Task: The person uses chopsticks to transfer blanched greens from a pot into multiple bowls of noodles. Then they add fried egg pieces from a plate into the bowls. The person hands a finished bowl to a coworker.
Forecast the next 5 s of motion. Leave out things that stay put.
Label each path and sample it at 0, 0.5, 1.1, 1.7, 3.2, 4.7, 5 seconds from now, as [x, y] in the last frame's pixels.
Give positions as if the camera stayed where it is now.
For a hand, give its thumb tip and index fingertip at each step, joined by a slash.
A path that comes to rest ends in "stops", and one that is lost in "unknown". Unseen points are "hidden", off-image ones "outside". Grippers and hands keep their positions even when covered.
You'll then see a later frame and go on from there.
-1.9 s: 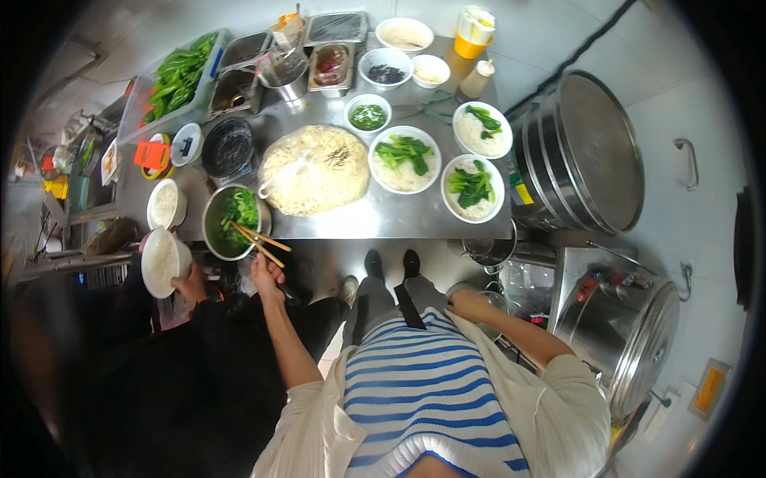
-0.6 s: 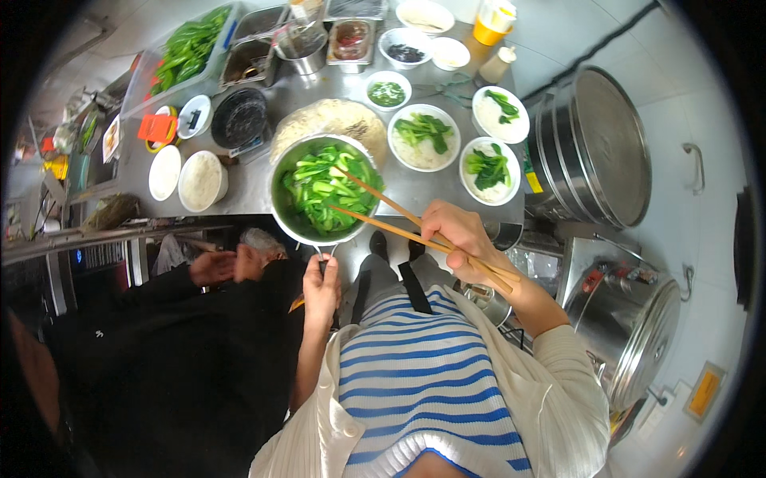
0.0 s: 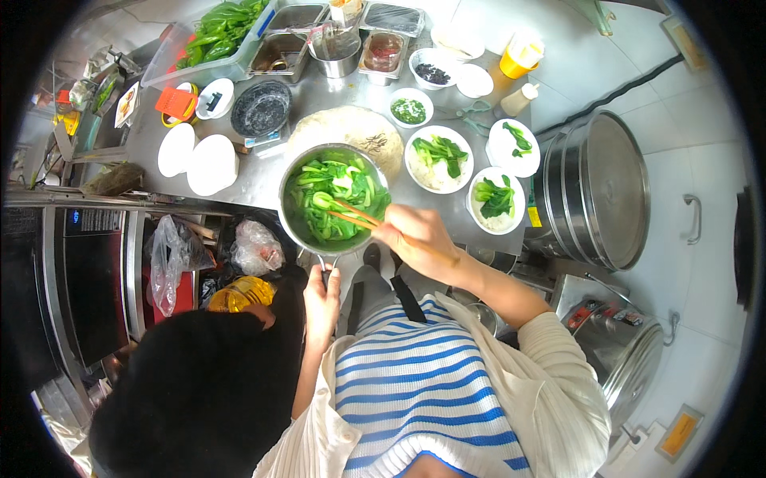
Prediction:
steel saucepan: [334, 200] [328, 204] [223, 203] [173, 206] [164, 214] [168, 228] [167, 224]
pair of long wooden chopsticks: [389, 232] [412, 197] [298, 184] [250, 171] [230, 149] [267, 140] [244, 131]
bunch of blanched bok choy: [323, 201] [319, 206] [227, 197] [183, 211] [172, 201] [219, 159] [194, 160]
left hand: [336, 271]/[335, 274] [342, 274]/[342, 278] [243, 264]/[245, 266] [187, 256]/[190, 258] [185, 255]/[188, 258] [187, 268]/[191, 270] [188, 263]/[192, 266]
right hand: [375, 237]/[396, 233] [426, 177]/[414, 195] [237, 176]/[255, 183] [211, 135]/[208, 159] [201, 112]/[197, 133] [218, 138]/[226, 145] [170, 126]/[187, 142]

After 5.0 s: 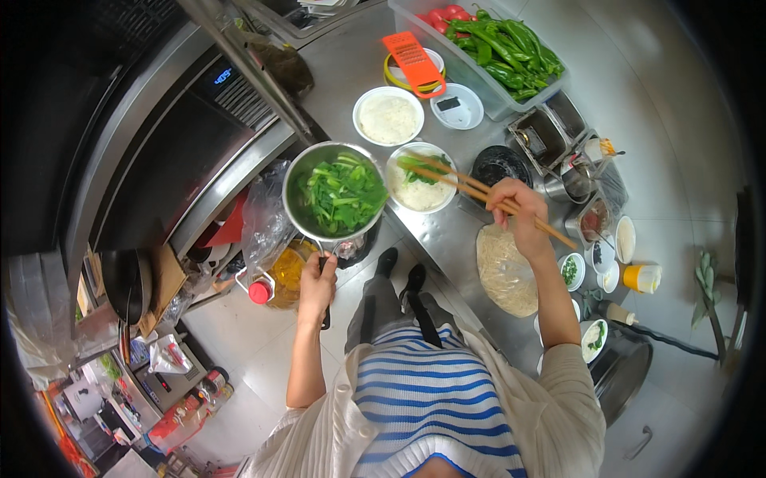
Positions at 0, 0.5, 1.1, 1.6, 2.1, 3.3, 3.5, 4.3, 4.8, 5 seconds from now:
steel saucepan: [335, 192] [347, 194] [349, 193] [351, 191] [338, 187] [330, 176] [329, 178] [335, 178] [343, 182] [341, 179]
pair of long wooden chopsticks: [488, 196] [444, 198] [422, 220] [423, 228] [437, 192] [433, 116] [414, 130] [401, 184] [412, 163] [422, 163]
bunch of blanched bok choy: hidden hidden hidden hidden [356, 193] [384, 105] stops
left hand: [334, 258]/[333, 260] [343, 263]/[341, 263] [346, 258]/[344, 262] [348, 261]/[344, 261] [342, 257]/[339, 257] [333, 232]/[333, 237] [331, 236]/[331, 240] [338, 241]/[338, 245] [341, 250]/[339, 249] [340, 248]/[338, 249]
right hand: [521, 196]/[495, 205] [439, 172]/[436, 197] [439, 217]/[428, 213] [411, 221]/[420, 222] [464, 169]/[448, 189] [428, 107]/[434, 113] [398, 128]/[408, 127] [415, 179]/[405, 180] [440, 136]/[424, 157] [461, 134]/[440, 155]

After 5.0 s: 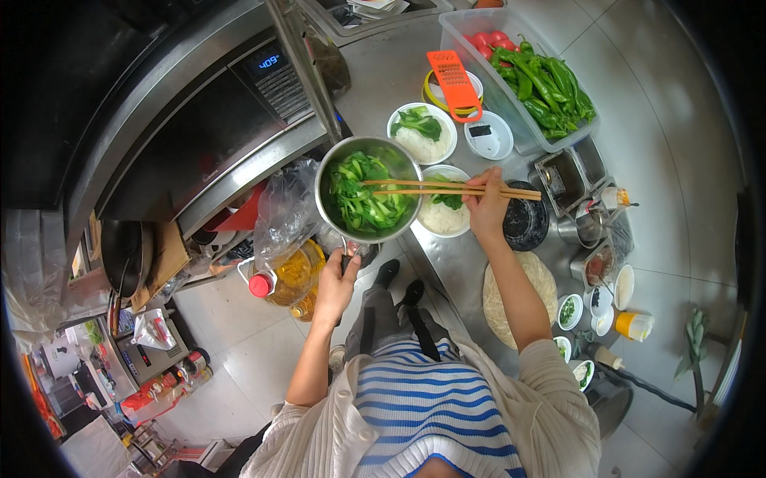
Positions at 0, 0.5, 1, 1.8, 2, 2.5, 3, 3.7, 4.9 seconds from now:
steel saucepan: [369, 190] [372, 186] [366, 171] [350, 175] [347, 175] [352, 177] [405, 180] [508, 260] [544, 313]
pair of long wooden chopsticks: [452, 189] [456, 183] [487, 144] [469, 155] [492, 147] [480, 142] [461, 235] [543, 319] [570, 382]
bunch of blanched bok choy: [359, 183] [364, 168] [386, 115] [410, 121] stops
bunch of blanched bok choy: hidden hidden hidden hidden hidden hidden hidden [529, 257] [600, 334]
left hand: [357, 259]/[353, 259] [359, 253]/[358, 255] [355, 232]/[355, 235] [337, 234]/[338, 237] [337, 236]/[336, 238] [339, 238]/[338, 241] [374, 247]/[373, 249] [448, 293]/[445, 292] [495, 324]/[488, 323]
right hand: [495, 168]/[472, 184] [507, 171]/[485, 181] [548, 150]/[522, 154] [464, 149]/[470, 155] [494, 136]/[492, 150] [488, 131]/[475, 140] [477, 243]/[461, 228] [569, 333]/[547, 322] [575, 418]/[569, 408]

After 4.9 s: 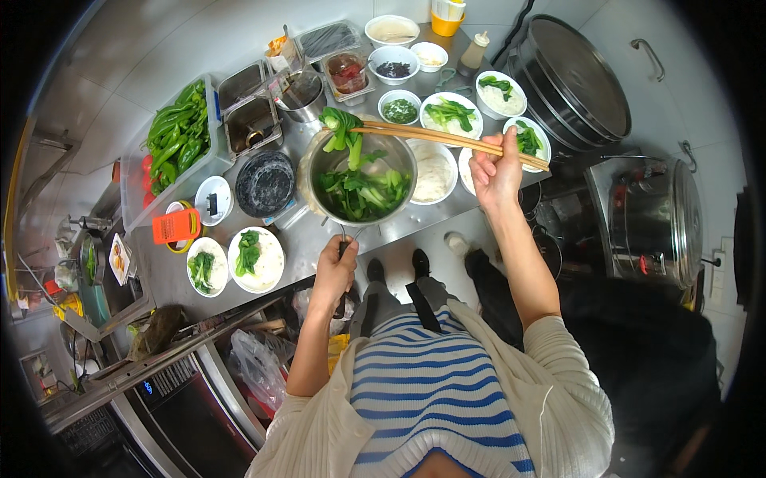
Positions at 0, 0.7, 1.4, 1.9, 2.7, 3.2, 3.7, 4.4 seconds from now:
steel saucepan: [358, 174] [337, 187] [310, 196] [318, 193] [358, 178] [373, 181] [400, 169] [467, 165]
pair of long wooden chopsticks: [452, 140] [508, 127] [461, 190] [508, 183] [417, 205] [439, 206] [521, 191] [538, 222]
bunch of blanched bok choy: [342, 131] [393, 113] [413, 160] [423, 154] stops
bunch of blanched bok choy: hidden hidden hidden hidden hidden hidden [417, 155] [501, 165]
left hand: [355, 241]/[356, 246] [337, 252]/[335, 254] [317, 262]/[318, 266] [328, 264]/[329, 267] [360, 257]/[358, 260] [371, 254]/[368, 256] [383, 242]/[380, 243] [415, 220]/[412, 220]
right hand: [516, 129]/[491, 143] [574, 125]/[550, 135] [453, 197]/[460, 190] [545, 187]/[513, 184] [407, 210]/[415, 201] [435, 201]/[433, 191] [561, 185]/[512, 186] [557, 219]/[539, 213]

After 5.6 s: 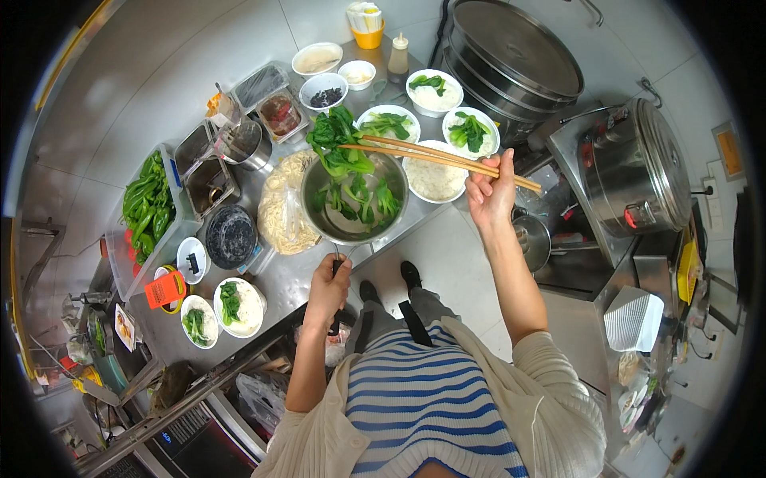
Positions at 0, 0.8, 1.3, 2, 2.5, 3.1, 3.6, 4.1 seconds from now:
steel saucepan: [354, 195] [343, 199] [331, 200] [328, 201] [311, 201] [293, 208] [318, 214] [313, 230]
pair of long wooden chopsticks: [445, 159] [510, 157] [489, 178] [493, 149] [489, 167] [491, 166] [389, 227] [332, 228]
bunch of blanched bok choy: [337, 141] [417, 131] [439, 159] [432, 159] [431, 161] stops
left hand: [348, 260]/[349, 265] [341, 262]/[340, 266] [330, 264]/[330, 267] [328, 266]/[329, 269] [314, 268]/[315, 271] [303, 275]/[304, 275] [331, 284]/[331, 287] [334, 299]/[334, 299]
right hand: [512, 153]/[489, 164] [566, 158]/[544, 165] [488, 166]/[488, 177] [494, 133]/[489, 152] [495, 154]/[486, 168] [493, 155]/[492, 171] [372, 225]/[386, 225] [330, 214]/[340, 227]

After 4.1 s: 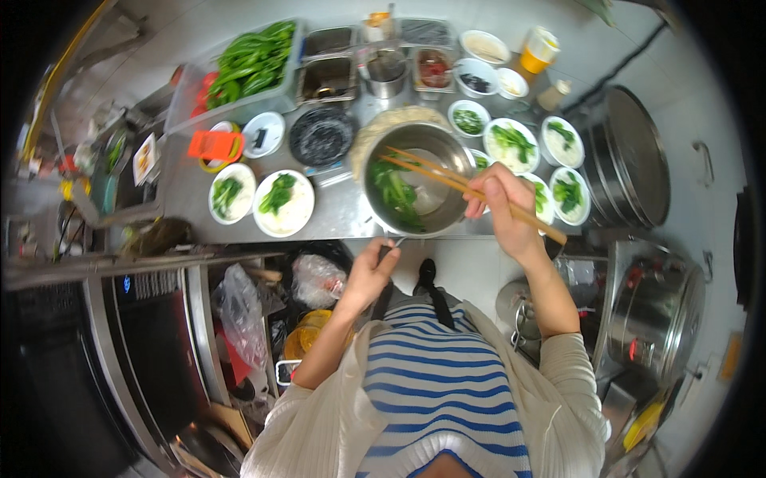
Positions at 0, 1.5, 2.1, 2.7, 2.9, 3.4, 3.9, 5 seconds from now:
steel saucepan: [419, 180] [377, 186] [385, 194] [383, 201] [386, 204] [395, 208] [408, 195] [369, 196]
pair of long wooden chopsticks: [474, 191] [470, 264] [462, 255] [462, 263] [474, 245] [503, 238] [511, 210] [530, 224]
small piece of blanched bok choy: hidden hidden hidden [394, 220] [397, 214] [410, 201] [420, 172] [474, 178]
left hand: [396, 252]/[393, 251] [367, 260]/[365, 260] [366, 265]/[362, 266] [362, 270]/[360, 270] [366, 270]/[364, 270] [374, 273]/[372, 273] [387, 257]/[385, 261] [359, 257]/[357, 259]
right hand: [488, 179]/[475, 195] [446, 263]/[465, 265] [451, 273]/[465, 251] [446, 283]/[463, 266] [462, 247]/[469, 245] [536, 230]/[515, 239] [566, 213]/[546, 220] [526, 219]/[527, 219]

